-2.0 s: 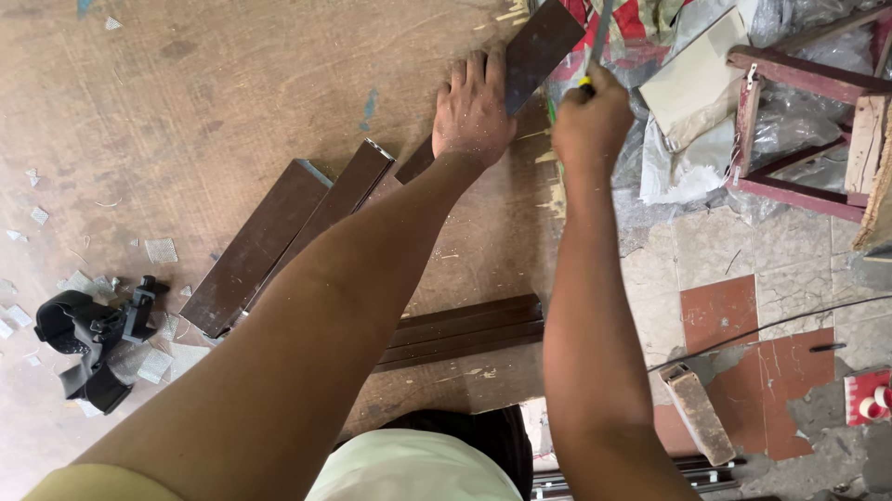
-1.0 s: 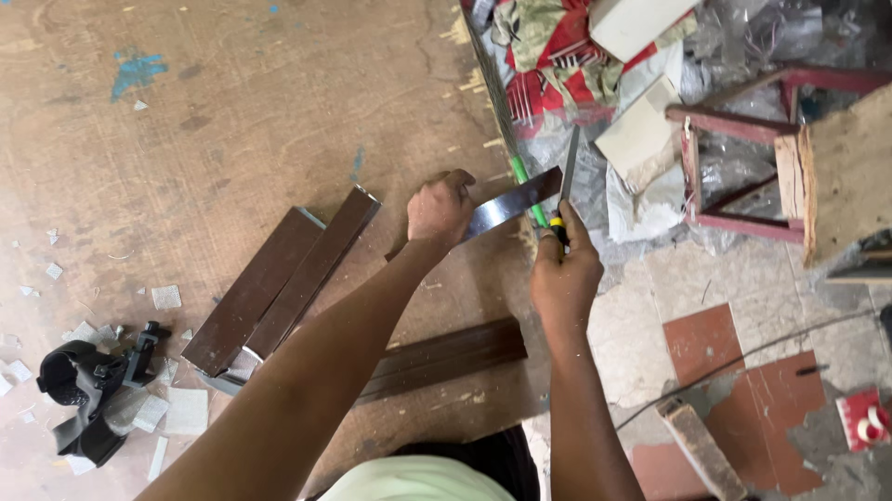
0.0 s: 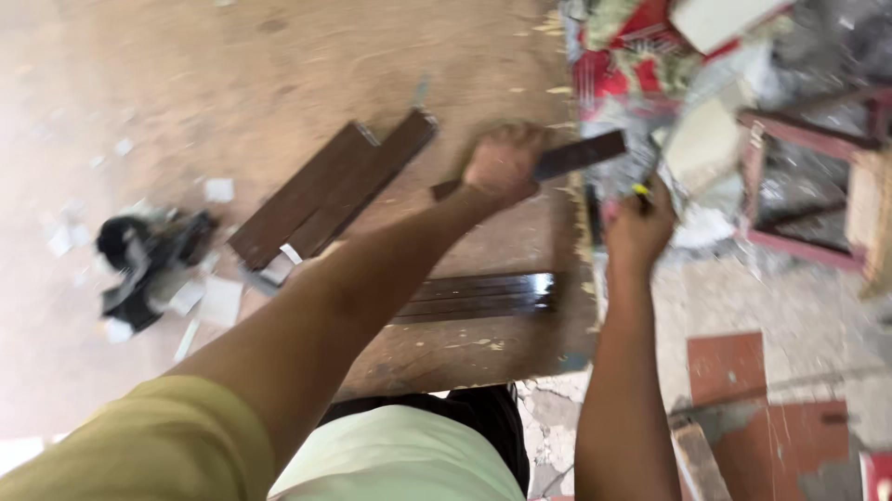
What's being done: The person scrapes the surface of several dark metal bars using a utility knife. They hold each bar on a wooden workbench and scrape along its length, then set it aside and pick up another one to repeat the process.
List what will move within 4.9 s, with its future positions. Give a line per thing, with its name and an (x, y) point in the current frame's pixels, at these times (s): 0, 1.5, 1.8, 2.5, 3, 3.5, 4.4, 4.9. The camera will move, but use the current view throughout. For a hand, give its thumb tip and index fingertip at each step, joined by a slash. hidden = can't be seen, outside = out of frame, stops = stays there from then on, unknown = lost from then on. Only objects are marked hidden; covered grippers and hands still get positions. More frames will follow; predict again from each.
flat file with yellow and black handle: (649, 173) (733, 171) (810, 158) (824, 150) (815, 144) (774, 145) (611, 178) (610, 138)
dark brown metal bar: (530, 166) (395, 167) stops
dark brown metal bar: (357, 184) (525, 136) (507, 143) (504, 157) stops
left hand: (533, 181)/(542, 132) (517, 146)/(521, 116) (499, 149)/(506, 122) (629, 158)/(629, 152) (626, 143)/(622, 155) (603, 138)/(606, 156) (512, 173)/(517, 138) (511, 169)/(516, 136)
right hand: (625, 197)/(636, 171) (687, 197)/(700, 182) (724, 186)/(754, 167) (658, 177)/(730, 163) (647, 173)/(718, 158) (693, 185)/(718, 159) (588, 206)/(613, 171) (594, 164)/(604, 144)

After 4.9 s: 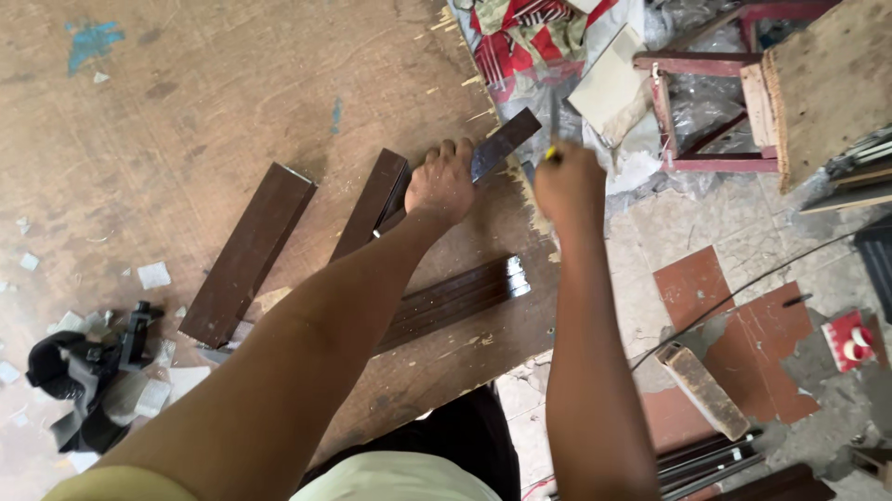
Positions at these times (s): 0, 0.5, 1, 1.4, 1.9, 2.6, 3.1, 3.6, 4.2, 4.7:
flat file with yellow and black handle: (553, 132) (520, 147) (538, 125) (559, 182) (504, 123) (514, 145) (523, 114) (552, 142) (514, 89) (584, 161)
dark brown metal bar: (459, 173) (455, 180) (455, 173) (472, 197) (468, 192) (466, 188) (470, 188) (466, 179) (458, 168) (464, 166)
left hand: (468, 182)/(463, 150) (463, 182)/(457, 151) (461, 184)/(455, 157) (460, 188)/(453, 157) (488, 198)/(459, 135) (486, 197)/(453, 130) (481, 209)/(455, 131) (463, 197)/(448, 134) (459, 188)/(446, 160) (452, 176)/(440, 150)
right hand: (546, 160)/(548, 139) (514, 179)/(528, 154) (532, 152)/(536, 137) (545, 216)/(556, 186) (496, 149)/(500, 135) (495, 198)/(512, 162) (512, 145)/(519, 131) (545, 183)/(554, 156) (503, 122)/(508, 106) (575, 215)/(583, 185)

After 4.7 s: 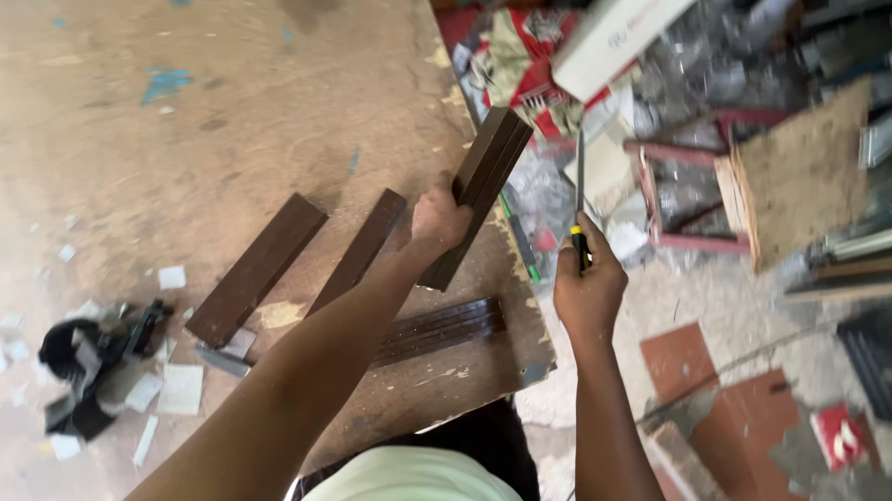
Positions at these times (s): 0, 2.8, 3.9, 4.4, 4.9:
flat file with yellow and black handle: (580, 199) (403, 242) hidden hidden hidden
dark brown metal bar: (474, 198) (374, 326) hidden hidden hidden
left hand: (463, 206)/(454, 182) (373, 335)/(324, 291) (302, 283)/(299, 287) unknown
right hand: (570, 247)/(580, 220) (445, 279)/(441, 225) (200, 496)/(153, 477) outside/(36, 492) (264, 417)/(235, 380)

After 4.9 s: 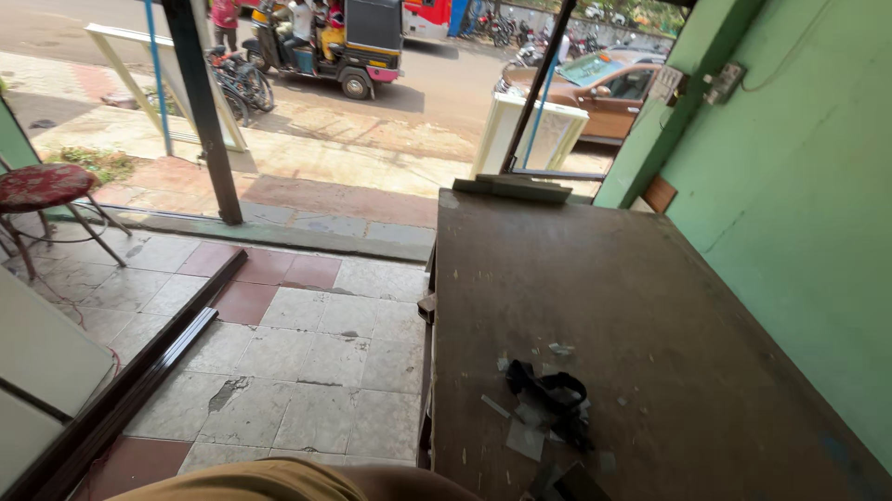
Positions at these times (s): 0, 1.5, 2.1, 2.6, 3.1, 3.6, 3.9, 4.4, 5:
left hand: outside/(663, 493) outside outside outside outside outside outside outside outside
right hand: (654, 479)/(682, 461) outside outside outside outside outside outside outside outside

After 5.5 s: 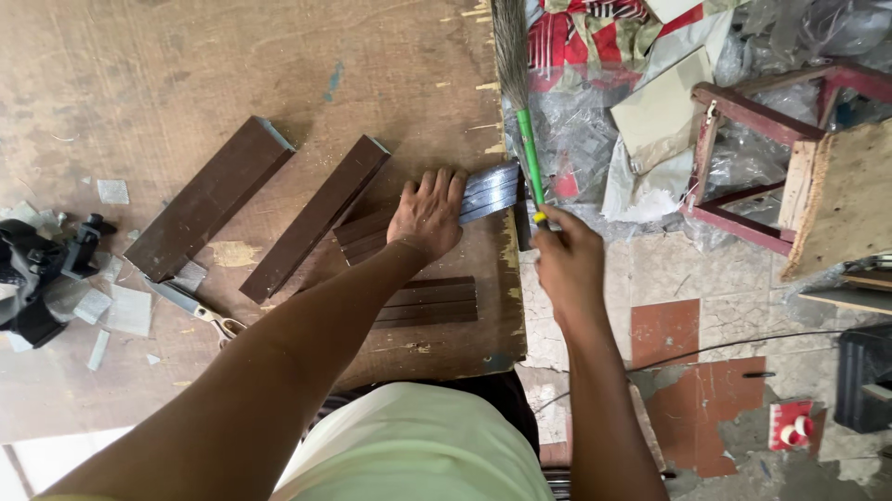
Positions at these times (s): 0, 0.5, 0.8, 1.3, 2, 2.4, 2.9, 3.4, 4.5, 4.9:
flat file with yellow and black handle: (534, 199) (533, 191) (536, 203) (574, 213) (529, 207) (520, 201) (544, 201) (518, 228) (535, 166) (510, 180)
dark brown metal bar: (428, 214) (432, 215) (433, 220) (440, 215) (443, 211) (435, 211) (441, 206) (441, 203) (441, 191) (437, 191)
left hand: (447, 217)/(456, 170) (448, 216)/(457, 173) (452, 218)/(460, 175) (454, 217)/(467, 172) (465, 197)/(469, 176) (464, 195)/(464, 173) (463, 192)/(463, 172) (462, 188)/(461, 172) (456, 186)/(460, 163) (452, 184)/(457, 160)
right hand: (539, 235)/(542, 205) (546, 224)/(543, 202) (552, 235)/(549, 212) (585, 260)/(587, 231) (521, 267)/(532, 229) (508, 266)/(519, 225) (531, 261)/(541, 224) (517, 285)/(527, 248) (540, 195)/(539, 173) (514, 204)/(517, 183)

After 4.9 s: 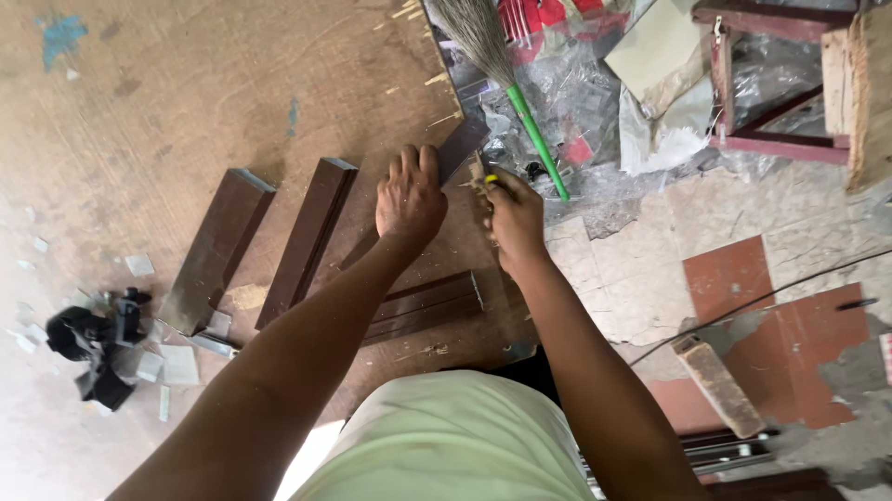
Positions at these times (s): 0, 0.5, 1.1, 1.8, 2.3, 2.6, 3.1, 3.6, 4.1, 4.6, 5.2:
flat file with yellow and black handle: (485, 167) (498, 138) (545, 103) (520, 131) (508, 179) (596, 169) (509, 174) (488, 204) (519, 212) (524, 202) (516, 232)
dark brown metal bar: (415, 195) (413, 191) (455, 201) (448, 184) (423, 148) (407, 146) (414, 183) (432, 184) (300, 163) (300, 164) (286, 167)
left hand: (428, 184)/(427, 160) (421, 186)/(419, 160) (453, 184)/(443, 154) (451, 172)/(435, 139) (421, 152)/(402, 119) (390, 140)/(402, 109) (418, 141)/(438, 130) (431, 204)/(434, 125) (361, 175)/(369, 108) (371, 188)/(392, 129) (349, 164)/(365, 112)
right hand: (493, 190)/(493, 168) (494, 169)/(498, 145) (531, 185)/(548, 134) (516, 223)/(530, 172) (534, 257)/(538, 214) (573, 223)/(581, 202) (447, 258)/(465, 223) (460, 251)/(474, 230) (570, 255)/(560, 232) (563, 245)/(551, 226) (589, 274)/(577, 249)

